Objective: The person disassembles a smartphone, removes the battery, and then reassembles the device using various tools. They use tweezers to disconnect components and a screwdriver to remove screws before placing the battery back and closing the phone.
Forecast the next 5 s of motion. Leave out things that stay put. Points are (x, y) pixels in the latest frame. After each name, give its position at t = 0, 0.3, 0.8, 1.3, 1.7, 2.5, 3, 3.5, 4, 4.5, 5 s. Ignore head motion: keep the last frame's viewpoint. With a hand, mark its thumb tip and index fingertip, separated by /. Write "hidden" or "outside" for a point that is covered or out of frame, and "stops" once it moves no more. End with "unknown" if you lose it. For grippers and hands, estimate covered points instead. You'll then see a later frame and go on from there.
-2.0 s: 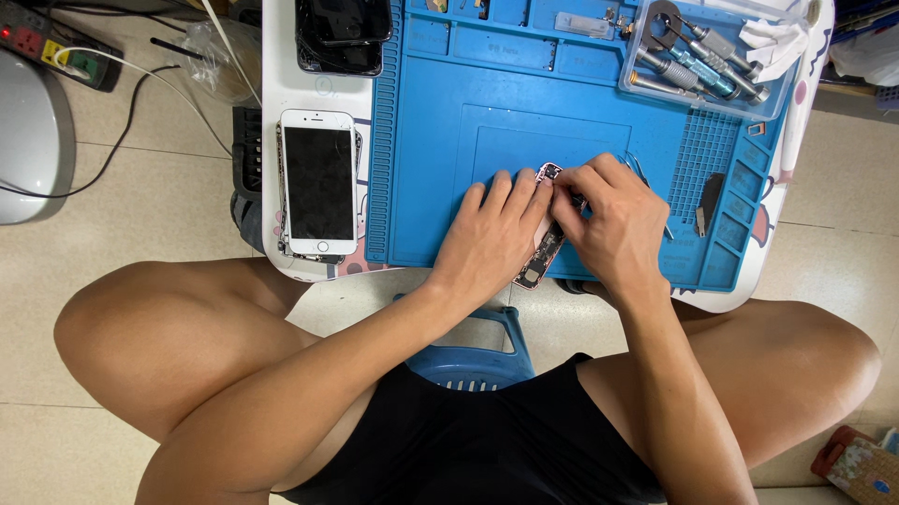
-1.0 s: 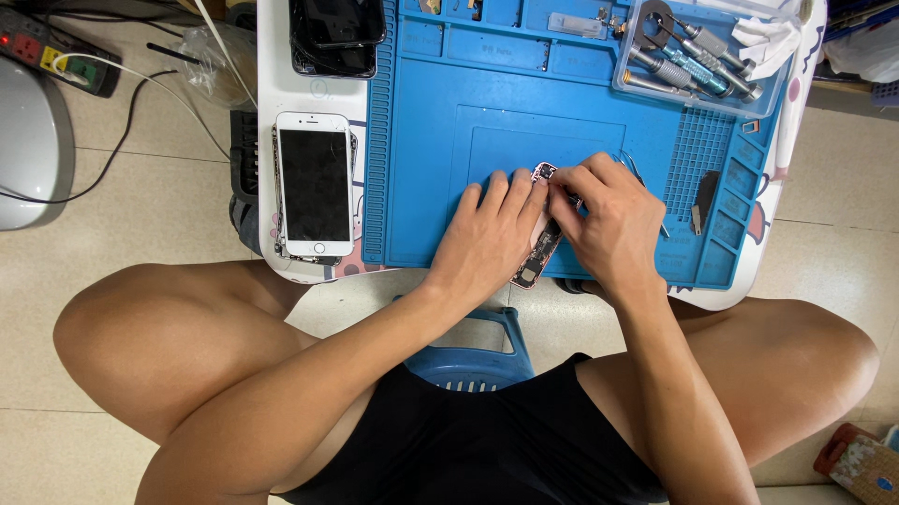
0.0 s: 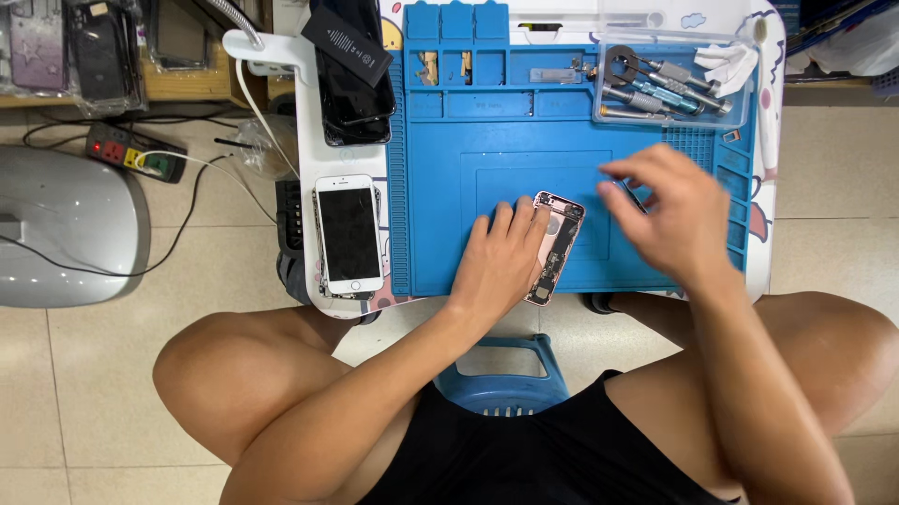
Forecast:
blue precision screwdriver: (660, 95) (660, 95) (660, 95) (663, 91) (617, 144) (554, 157) (608, 149) (635, 223) (627, 213) (640, 212) (641, 222)
left hand: (531, 252)/(543, 209) (532, 250)/(541, 208) (534, 249)/(542, 208) (533, 248)/(541, 204) (536, 248)/(540, 206) (532, 241)/(538, 209) (538, 239)/(541, 216) (545, 233)/(543, 213) (544, 232)/(544, 216) (558, 239)/(564, 224) (559, 239)/(570, 240)
right hand: (603, 182)/(604, 172) (719, 93)/(717, 90) (701, 101)/(705, 104) (689, 102)/(693, 104) (621, 138)/(623, 134) (535, 158)/(529, 147) (597, 141)/(579, 151) (603, 218)/(607, 221) (598, 205)/(599, 210) (618, 203)/(608, 207) (615, 214)/(610, 218)

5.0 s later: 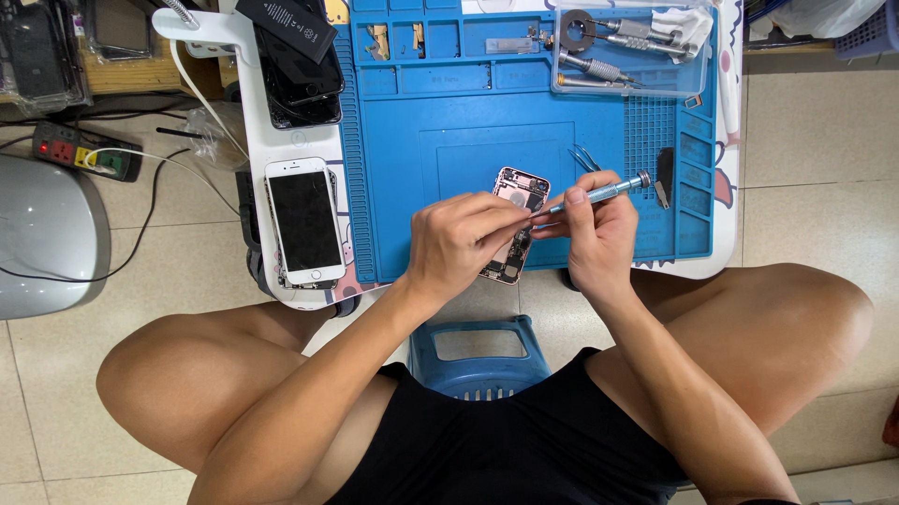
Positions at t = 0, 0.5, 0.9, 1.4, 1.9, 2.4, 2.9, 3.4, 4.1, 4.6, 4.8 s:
blue precision screwdriver: (600, 194) (612, 207) (616, 212) (618, 215) (707, 67) (631, 43) (637, 42) (645, 41) stops
gray knurled screwdriver: (596, 67) (596, 67) (596, 67) (596, 67) (596, 67) (596, 67) (607, 46) (676, 169) (608, 24) (615, 28) outside
left hand: (519, 215)/(530, 216) (528, 221)/(534, 217) (531, 223)/(537, 216) (530, 223)/(536, 216) (532, 215)/(532, 209) (525, 205)/(523, 194) (523, 228)/(521, 213) (538, 237)/(536, 222) (541, 207)/(540, 200) (542, 212)/(542, 206) (538, 215)/(537, 209)
right hand: (576, 187)/(572, 192) (583, 200)/(583, 205) (582, 204)/(585, 208) (580, 206)/(583, 210) (684, 55)/(675, 48) (628, 46)/(631, 33) (606, 59)/(625, 48) (662, 179)/(665, 163) (616, 38)/(618, 17) (615, 54)/(624, 27) (671, 8)/outside

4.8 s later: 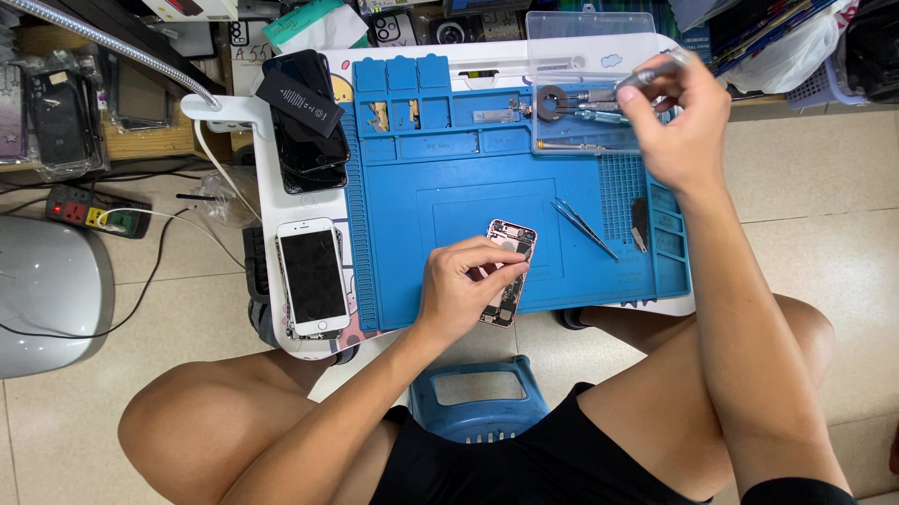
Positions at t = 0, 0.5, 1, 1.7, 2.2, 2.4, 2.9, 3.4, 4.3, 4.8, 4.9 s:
gray knurled screwdriver: (646, 77) (646, 132) (584, 114) (573, 140) stops
silver screwdriver with gold cap: (567, 146) (567, 146) (567, 146) (571, 145) (677, 204) (626, 250) (610, 252) (603, 249) stops
right hand: (627, 90)/(636, 78) (623, 142)/(630, 119) (603, 129)/(601, 112) (569, 155)/(576, 145) (696, 187)/(670, 194) (599, 244)/(619, 236) (574, 245)/(577, 249) (565, 243)/(570, 248) (568, 239)/(570, 244) stops

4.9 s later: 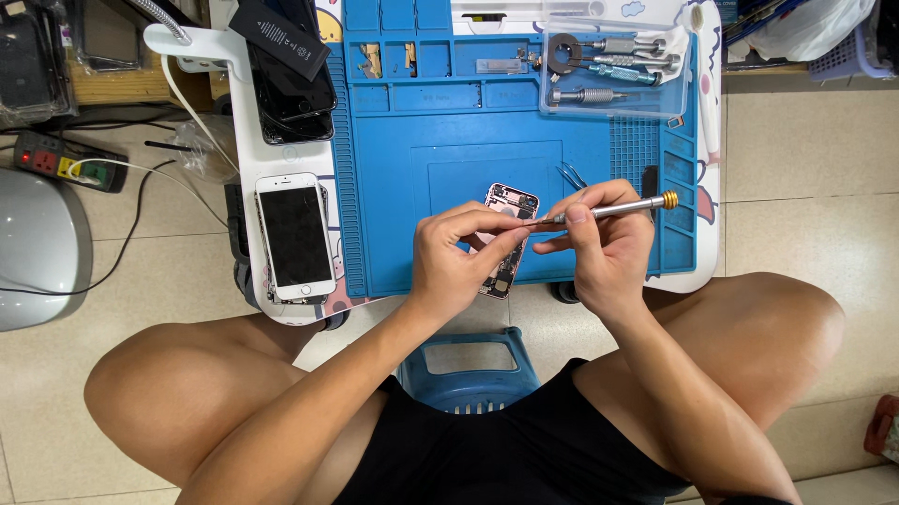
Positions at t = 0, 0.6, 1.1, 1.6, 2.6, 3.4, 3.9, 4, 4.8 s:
silver screwdriver with gold cap: (610, 210) (609, 210) (608, 211) (614, 191) (570, 192) (559, 197) (556, 198) (556, 198) (535, 194)
left hand: (524, 231)/(525, 222) (525, 233)/(526, 226) (525, 234)/(527, 223) (487, 210)/(492, 202) (496, 193)/(491, 197) (496, 188)/(492, 197) (495, 190)/(493, 197) (496, 194)/(492, 197) (492, 204)/(489, 211)
right hand: (577, 204)/(580, 208) (574, 203)/(578, 208) (571, 205)/(576, 210) (575, 183)/(576, 188) (537, 186)/(541, 191) (523, 190)/(531, 195) (520, 191)/(526, 198) (520, 191)/(527, 198) (504, 194)/(550, 143)

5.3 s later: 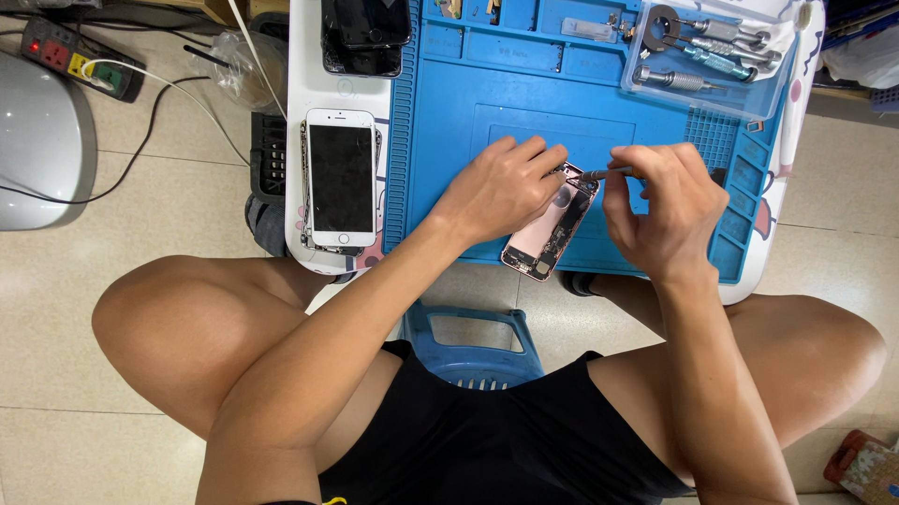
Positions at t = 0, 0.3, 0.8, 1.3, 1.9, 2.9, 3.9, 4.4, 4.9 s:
silver screwdriver with gold cap: (607, 174) (617, 171) (606, 169) (590, 164) hidden hidden hidden (604, 173) (613, 181)
left hand: (554, 187)/(550, 183) (553, 179)/(539, 189) (550, 177)/(539, 188) (549, 174)/(544, 185) (548, 176)/(541, 186) (544, 177)/(541, 187) (547, 200)/(554, 186) (555, 215)/(558, 173) (548, 224)/(560, 180)
right hand: (611, 166)/(614, 149) (601, 151)/(616, 166) (601, 164)/(597, 155) (595, 155)/(590, 159) (594, 155)/(591, 144) (583, 160)/(584, 158) (596, 161)/(580, 149) (582, 165)/(588, 145) (591, 177)/(594, 151)

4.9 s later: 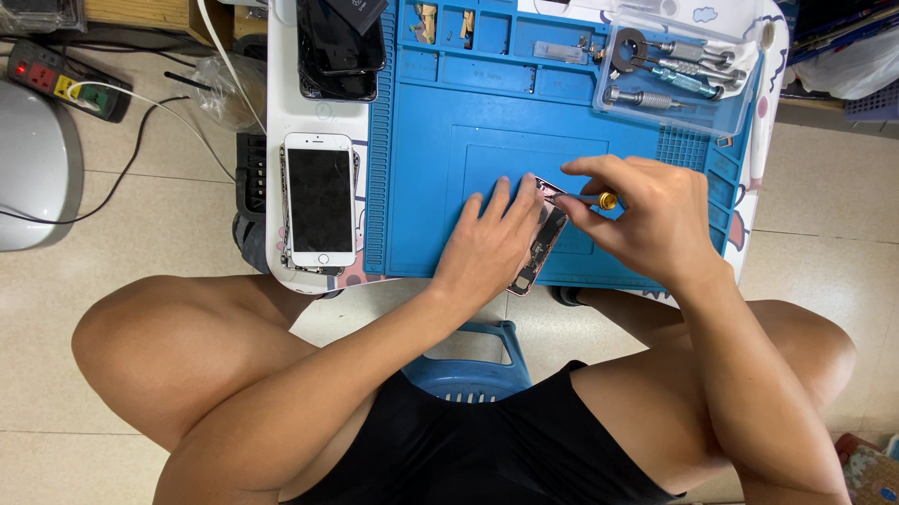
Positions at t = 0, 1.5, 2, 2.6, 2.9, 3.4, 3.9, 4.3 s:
silver screwdriver with gold cap: (586, 199) (654, 169) (641, 169) (640, 172) (668, 169) (677, 225) (681, 236) (678, 234)
left hand: (528, 239)/(538, 197) (462, 124)/(470, 139) (460, 125)/(467, 140) (461, 132)/(467, 137) (528, 158)/(518, 155) (554, 190)/(569, 194) (565, 196)/(572, 205) (568, 197)/(573, 205)
right hand: (565, 195)/(566, 171) (610, 157)/(604, 158) (595, 158)/(590, 157) (594, 163)/(589, 160) (620, 154)/(613, 151) (611, 208)/(621, 206) (607, 219)/(620, 220) (606, 218)/(620, 221)

